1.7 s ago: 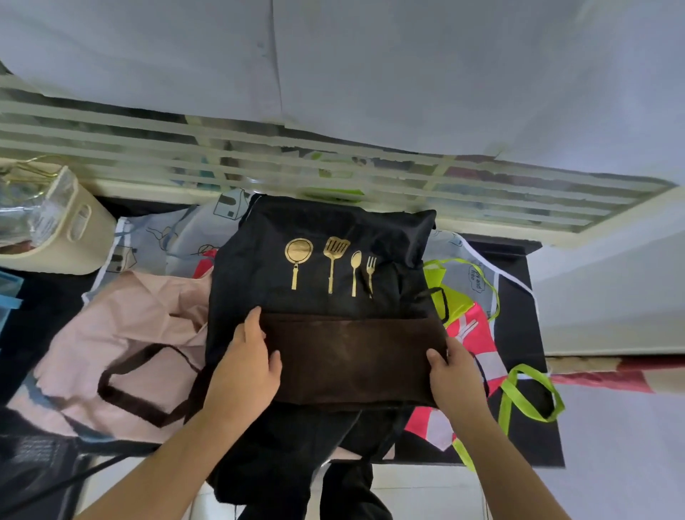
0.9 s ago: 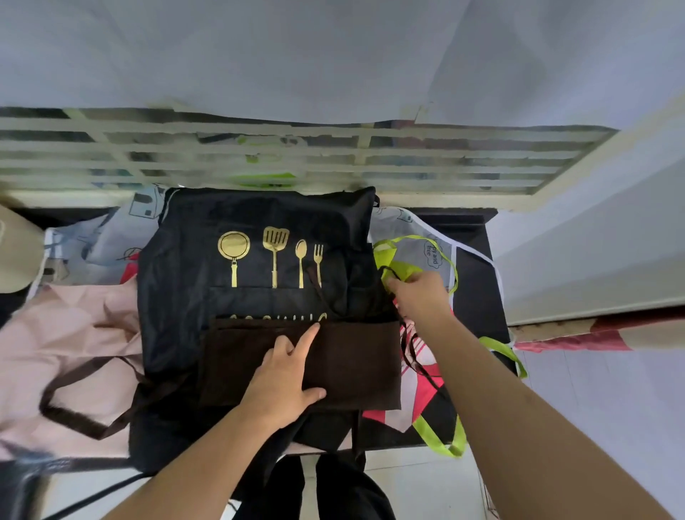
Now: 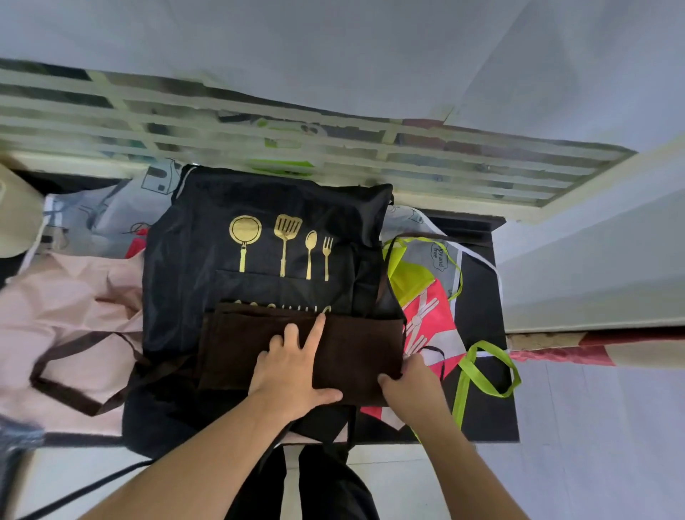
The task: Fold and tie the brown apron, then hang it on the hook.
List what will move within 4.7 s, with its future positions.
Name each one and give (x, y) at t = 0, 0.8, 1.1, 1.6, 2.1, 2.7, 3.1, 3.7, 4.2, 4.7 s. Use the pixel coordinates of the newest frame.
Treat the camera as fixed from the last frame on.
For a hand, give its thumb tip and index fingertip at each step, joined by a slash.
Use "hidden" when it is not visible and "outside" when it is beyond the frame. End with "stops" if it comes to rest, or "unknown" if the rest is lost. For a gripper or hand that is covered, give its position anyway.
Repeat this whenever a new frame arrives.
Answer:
brown apron: (316, 356) (289, 344) (262, 340) (246, 345) (251, 350) (302, 359) (305, 358) (310, 365) (303, 373) (309, 368)
left hand: (344, 390)/(319, 309) (280, 360)/(293, 328) (223, 308)/(258, 325) (208, 351)/(198, 319) (242, 388)/(235, 337) (261, 367)/(246, 408) (272, 372)/(260, 427) (272, 383)/(255, 404) (296, 331)/(295, 348) (302, 316)/(307, 351)
right hand: (381, 375)/(399, 370) (294, 397)/(295, 351) (223, 384)/(235, 343) (254, 407)/(240, 365) (256, 378)/(273, 361) (329, 375)/(332, 362) (325, 365)/(328, 351) (334, 369)/(339, 359) (317, 327)/(302, 362) (321, 322)/(312, 357)

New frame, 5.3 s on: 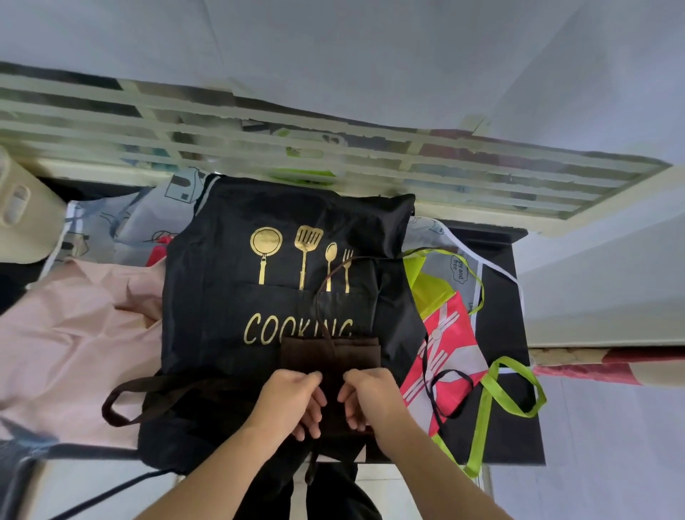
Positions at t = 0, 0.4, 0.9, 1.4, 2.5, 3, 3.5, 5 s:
brown apron: (332, 384) (329, 388) (333, 380) (326, 374) (314, 374) (319, 369) (323, 382) (360, 512)
left hand: (317, 376)/(322, 407) (289, 400)/(277, 433) (304, 401)/(308, 422) (294, 386)/(304, 376) (279, 379)/(292, 380) (285, 369)/(270, 350) (302, 383)/(297, 363) outside/(330, 435)
right hand: (349, 380)/(341, 403) (359, 375)/(365, 384) (350, 397)/(349, 368) (355, 400)/(347, 367) (343, 407)/(345, 380) (354, 369)/(367, 361) (347, 411)/(360, 365) (354, 452)/(361, 462)

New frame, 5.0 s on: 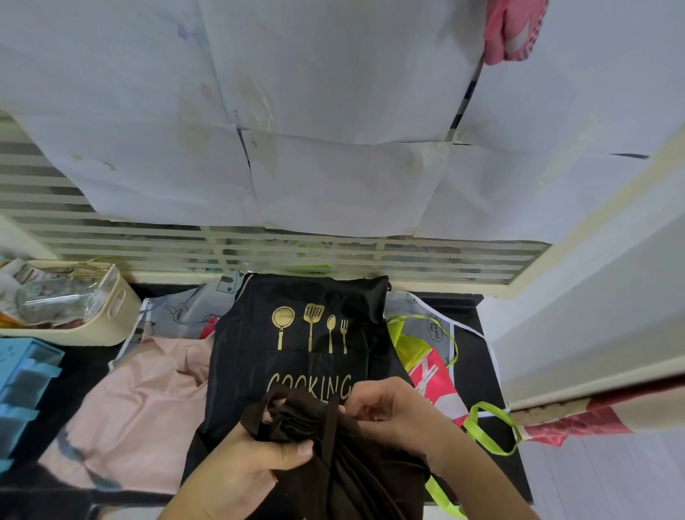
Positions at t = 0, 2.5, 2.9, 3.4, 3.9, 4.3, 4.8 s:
brown apron: (340, 450) (327, 381) (326, 378) (305, 379) (312, 370) (297, 364) (335, 423)
left hand: (315, 469)/(325, 417) (303, 383)/(306, 371) (301, 376)/(310, 376) (290, 362)/(274, 363) (288, 366)/(302, 362) (282, 359)/(275, 353) (330, 427)/(325, 404)
right hand: (336, 419)/(340, 423) (299, 441)/(298, 443) (303, 430)/(296, 406) (313, 424)/(306, 438) (334, 415)/(329, 421) (325, 427)/(326, 437) (322, 364)/(325, 369)

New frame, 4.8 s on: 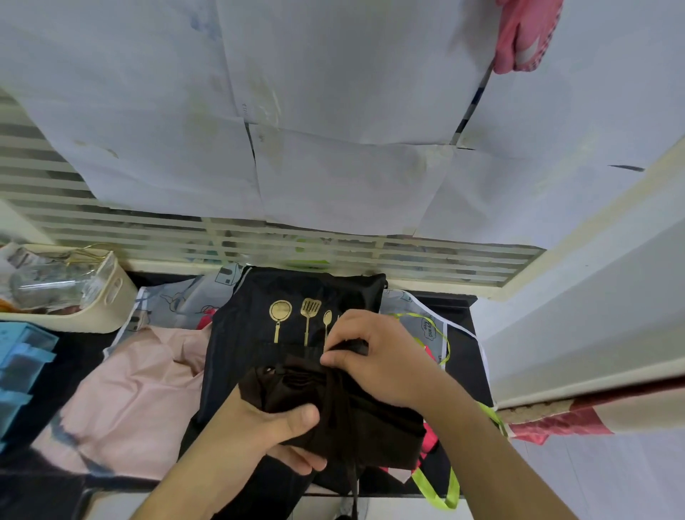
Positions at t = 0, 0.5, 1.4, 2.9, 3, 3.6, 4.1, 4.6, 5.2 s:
brown apron: (334, 416) (321, 388) (327, 455) (298, 412) (299, 423) (296, 432) (290, 432) stops
left hand: (330, 419)/(324, 398) (321, 393)/(304, 384) (307, 456)/(303, 422) (305, 410)/(311, 411) (307, 413)/(315, 413) (312, 422)/(311, 427) (297, 410)/(294, 423) (294, 408)/(301, 407) (285, 413)/(295, 412)
right hand: (323, 359)/(326, 364) (373, 370)/(323, 398) (321, 412)/(336, 442) (293, 442)/(288, 444) (303, 447)/(294, 449) (310, 405)/(305, 401) (297, 436)/(295, 444) (297, 418)/(289, 416) (298, 430)/(311, 433)

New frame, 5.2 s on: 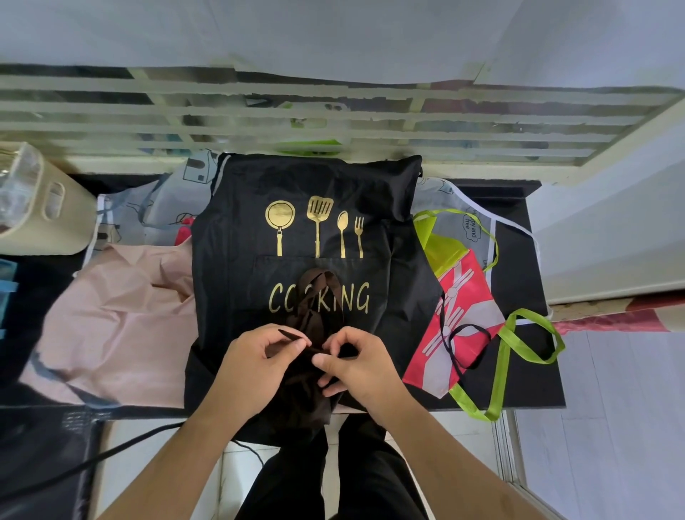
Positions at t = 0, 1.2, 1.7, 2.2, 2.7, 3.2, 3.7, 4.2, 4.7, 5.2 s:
brown apron: (306, 362) (303, 357) (299, 358) (304, 357) (305, 357) (316, 346) (318, 353) (322, 356) (324, 358) (338, 349)
left hand: (299, 341)/(310, 340) (296, 340)/(307, 337) (298, 342)/(309, 337) (295, 338)/(306, 337) (291, 340)/(302, 339) (254, 348)/(264, 345) (241, 346)/(251, 348) (284, 357)/(296, 328) (295, 374)/(298, 393) (339, 366)/(345, 375)
right hand: (316, 358)/(333, 361) (303, 369)/(311, 370) (312, 352)/(301, 345) (301, 364)/(316, 361) (310, 361)/(325, 370) (361, 344)/(351, 356) (393, 343)/(398, 352) (358, 358)/(348, 345) (353, 362)/(354, 373) (348, 355)/(347, 361)

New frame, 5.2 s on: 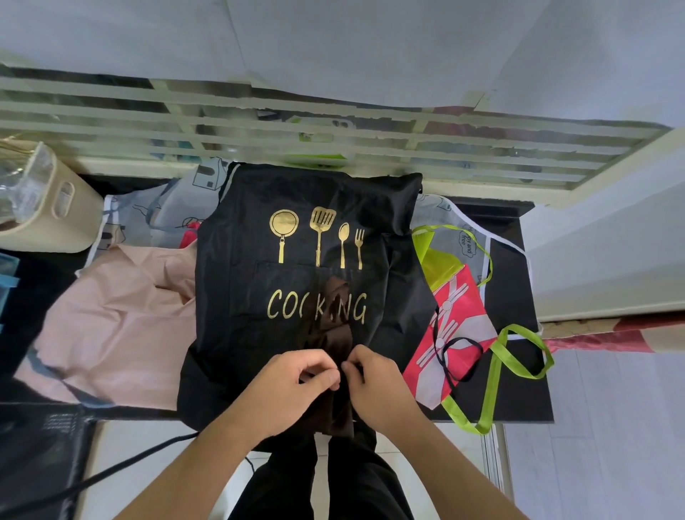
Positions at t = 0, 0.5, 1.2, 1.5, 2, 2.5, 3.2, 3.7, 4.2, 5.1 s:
brown apron: (336, 356) (328, 372) (319, 373) (320, 377) (322, 372) (323, 372) (316, 371) (324, 356) (326, 371) (351, 367)
left hand: (337, 373)/(342, 382) (329, 380)/(339, 393) (315, 365)/(327, 380) (318, 378)/(326, 394) (322, 375)/(321, 366) (322, 391)/(323, 365) (309, 373)/(305, 341) (322, 390)/(315, 390) (293, 373)/(285, 387) (340, 335)/(340, 328)
right hand: (344, 362)/(344, 369) (338, 356)/(338, 369) (329, 376)/(320, 362) (332, 383)/(327, 384) (325, 385)/(327, 367) (330, 381)/(320, 376) (328, 379)/(320, 384) (329, 372)/(324, 376) (349, 381)/(350, 388) (336, 365)/(330, 344)

